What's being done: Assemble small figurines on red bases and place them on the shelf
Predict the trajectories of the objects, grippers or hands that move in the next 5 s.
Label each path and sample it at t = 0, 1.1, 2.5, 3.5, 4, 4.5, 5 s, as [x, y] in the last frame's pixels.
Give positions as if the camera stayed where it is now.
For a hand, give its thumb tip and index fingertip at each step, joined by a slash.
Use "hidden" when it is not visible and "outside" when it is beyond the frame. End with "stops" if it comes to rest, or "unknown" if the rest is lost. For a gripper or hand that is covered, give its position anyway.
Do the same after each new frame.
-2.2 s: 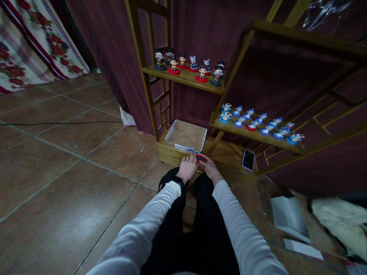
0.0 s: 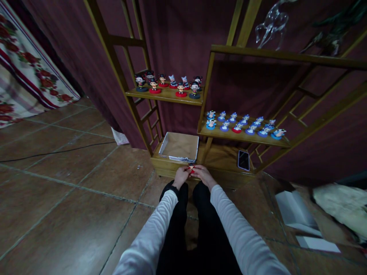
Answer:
black-haired figurine on red base: [192, 169] [192, 167] [190, 168] [187, 168] [160, 111] [164, 88] [165, 84]
left hand: [191, 170]/[193, 170] [193, 170]/[191, 167] [193, 172]/[193, 168] [192, 172]/[188, 165] [168, 113]/[163, 107] [170, 96]/[162, 89] [170, 94]/[161, 87]

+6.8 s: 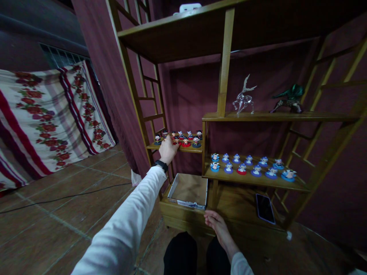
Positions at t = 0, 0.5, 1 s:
left hand: [179, 145]/[172, 140] [179, 145]/[171, 139] [171, 173]/[171, 165]

